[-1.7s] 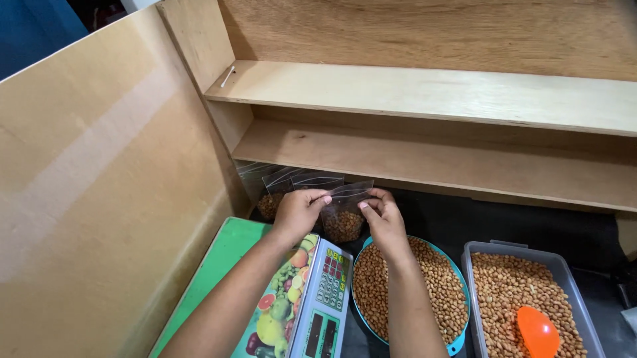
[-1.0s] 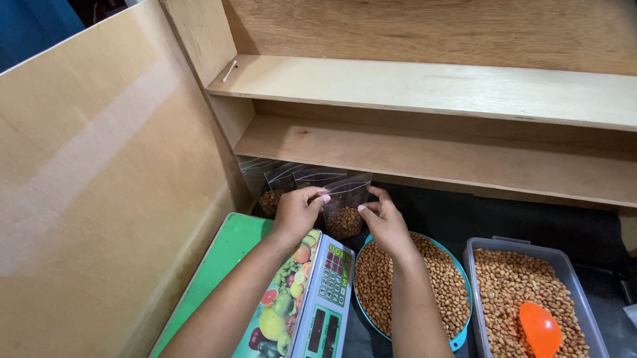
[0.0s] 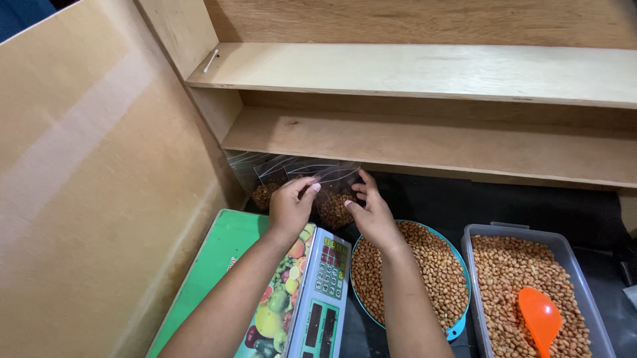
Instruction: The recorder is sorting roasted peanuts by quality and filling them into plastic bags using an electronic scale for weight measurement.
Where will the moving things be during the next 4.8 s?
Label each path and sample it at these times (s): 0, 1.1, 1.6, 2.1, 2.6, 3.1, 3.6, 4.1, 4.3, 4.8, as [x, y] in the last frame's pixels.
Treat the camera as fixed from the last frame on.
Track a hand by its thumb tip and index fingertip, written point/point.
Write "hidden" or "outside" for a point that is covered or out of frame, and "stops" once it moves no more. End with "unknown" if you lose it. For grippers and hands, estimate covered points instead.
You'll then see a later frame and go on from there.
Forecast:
clear zip bag of peanuts: [309, 173] [304, 192] stops
clear zip bag of peanuts: [269, 186] [269, 186] [270, 174] [272, 173] [285, 189] stops
left hand: [317, 186]/[316, 178] [289, 180]/[277, 167] [289, 178]/[288, 177] [289, 177]/[289, 176] [251, 165]/[238, 163] [278, 176]/[270, 169] [270, 173]/[270, 170] [275, 175]/[264, 165] [281, 177]/[266, 171] [290, 181]/[287, 179]
right hand: [347, 202]/[361, 170] [337, 235]/[333, 225] [339, 235]/[332, 227] [338, 232]/[332, 224] [343, 223]/[341, 217] [351, 215]/[351, 209] [344, 227]/[342, 221] [336, 232]/[334, 224] stops

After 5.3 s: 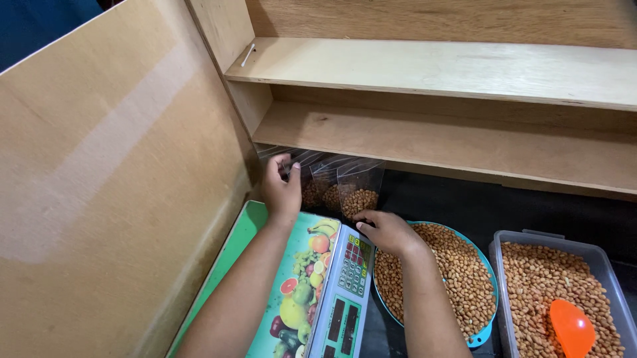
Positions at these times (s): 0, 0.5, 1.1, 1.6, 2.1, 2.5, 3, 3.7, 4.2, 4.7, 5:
clear zip bag of peanuts: [359, 192] [359, 192] [359, 192] [359, 192] [359, 192] [359, 192] [359, 192] [364, 191] [366, 194] [378, 189] [378, 189]
clear zip bag of peanuts: [329, 186] [329, 186] [329, 186] [329, 186] [329, 186] [329, 186] [329, 186] [329, 186] [333, 171] [341, 184] [338, 184]
clear zip bag of peanuts: [309, 182] [308, 182] [309, 182] [308, 183] [307, 182] [306, 182] [310, 181] [311, 174] [308, 164] stops
left hand: [296, 165]/[289, 158] [286, 170]/[287, 169] [297, 167]/[295, 167] [299, 162]/[298, 158] [296, 162]/[296, 158] [264, 158]/[253, 158] [297, 179]/[291, 165] [302, 166]/[289, 159] [348, 185]/[341, 186] [330, 174]/[322, 168] [323, 173]/[315, 159]
right hand: [358, 225]/[356, 218] [358, 224]/[357, 219] [359, 224]/[358, 219] [358, 226]/[357, 219] [357, 227]/[356, 217] [365, 217]/[366, 215] [363, 217]/[365, 214] [379, 195]/[393, 174] [385, 193]/[383, 187] [399, 187]/[397, 186] [401, 187]/[398, 184]

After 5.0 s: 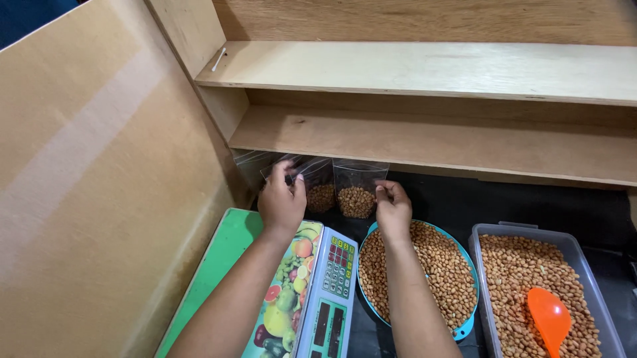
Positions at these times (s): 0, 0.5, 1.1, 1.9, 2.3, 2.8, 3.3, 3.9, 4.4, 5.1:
clear zip bag of peanuts: [276, 168] [276, 168] [273, 171] [283, 190] [283, 190] [285, 189] [278, 190] [283, 191] [290, 193] [298, 194]
left hand: [299, 177]/[290, 164] [299, 173]/[302, 172] [296, 170]/[294, 164] [269, 168]/[274, 165] [263, 168]/[271, 167] [270, 175]/[271, 165] [261, 176]/[267, 167] [261, 179]/[263, 169] [354, 224]/[366, 212] outside
right hand: [379, 186]/[377, 183] [381, 185]/[376, 186] [385, 186]/[380, 184] [399, 185]/[406, 173] [400, 184]/[407, 173] [372, 182]/[375, 178] [290, 180]/[290, 169] [306, 182]/[300, 174] [484, 322]/[498, 282] outside

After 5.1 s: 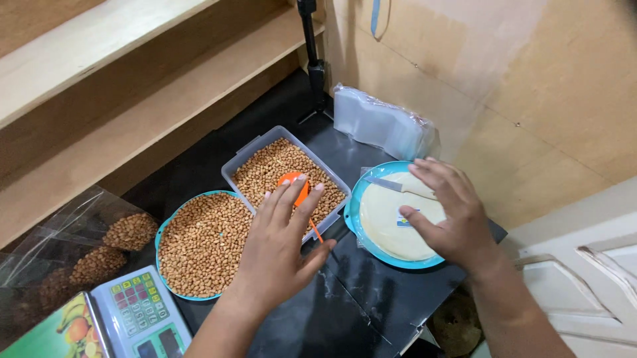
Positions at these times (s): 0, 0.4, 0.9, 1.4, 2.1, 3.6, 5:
clear zip bag of peanuts: [50, 278] [50, 278] [50, 278] [50, 278] [50, 278] [50, 278] outside
clear zip bag of peanuts: [20, 292] [20, 292] [20, 292] [20, 292] [20, 292] [34, 294] outside
left hand: [331, 244]/[318, 186] [330, 263]/[282, 194] [318, 268]/[265, 204] [272, 298]/[206, 237] [135, 349]/[27, 301] outside outside
right hand: [402, 208]/[413, 168] [394, 208]/[407, 159] [384, 211]/[395, 161] [350, 223]/[355, 165] [205, 240]/[182, 184] outside outside

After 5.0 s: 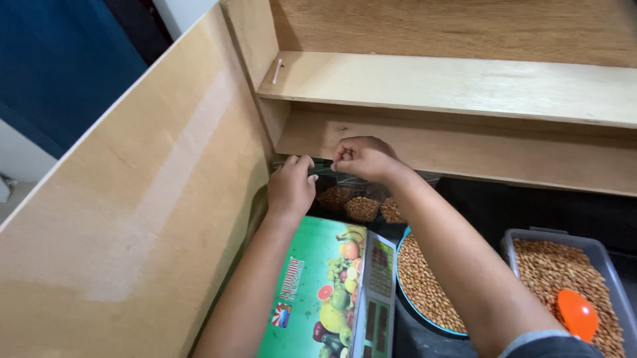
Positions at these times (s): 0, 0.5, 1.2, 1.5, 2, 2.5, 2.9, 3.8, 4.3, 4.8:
clear zip bag of peanuts: [396, 205] [396, 205] [419, 200] [423, 200] [432, 198] stops
clear zip bag of peanuts: [363, 200] [366, 197] [372, 197] [377, 195] [382, 195] [373, 199] [372, 197] [376, 198] stops
clear zip bag of peanuts: [331, 188] [342, 179] [342, 179] [342, 179] [342, 179] [341, 192] [340, 189] [341, 188] [343, 189] [334, 189]
left hand: [315, 177]/[309, 167] [350, 193]/[347, 185] [357, 184]/[364, 185] [359, 180]/[366, 181] [314, 176]/[302, 160] [326, 175]/[326, 162] [327, 166]/[336, 165] [331, 169]/[334, 161] [335, 168]/[343, 161] [356, 188]/[351, 179]
right hand: [336, 170]/[341, 164] [439, 178]/[447, 176] [442, 193]/[441, 192] [444, 193]/[443, 193] [452, 204]/[463, 193] [384, 189]/[376, 171] [385, 181]/[381, 172] [393, 182]/[388, 169] [393, 180]/[389, 173] [460, 204]/[464, 205]

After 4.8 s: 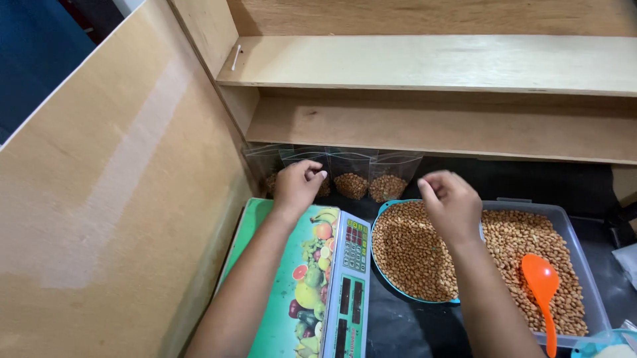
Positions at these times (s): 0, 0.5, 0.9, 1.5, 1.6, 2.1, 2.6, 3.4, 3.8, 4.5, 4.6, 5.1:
clear zip bag of peanuts: [310, 163] [310, 163] [310, 163] [310, 163] [310, 163] [310, 163] [310, 163] [314, 182] [313, 182] [319, 183] [321, 182] [316, 180]
left hand: [324, 174]/[319, 166] [294, 162]/[288, 157] [261, 176]/[240, 150] [251, 159]/[252, 153] [252, 164]/[253, 153] [253, 163]/[250, 154] [262, 169]/[259, 161] [313, 164]/[316, 154] [309, 156]/[313, 156] [315, 160]/[317, 150] [318, 164]/[316, 150] [371, 215]/[362, 199]
right hand: [422, 181]/[426, 182] [448, 214]/[452, 209] [356, 193]/[356, 183] [294, 161]/[288, 155] [295, 159]/[290, 153] [294, 158]/[294, 159] [302, 157]/[296, 141] [372, 184]/[373, 173] [347, 168]/[344, 164] [346, 168]/[344, 161] [353, 165]/[355, 154] [415, 178]/[418, 168]

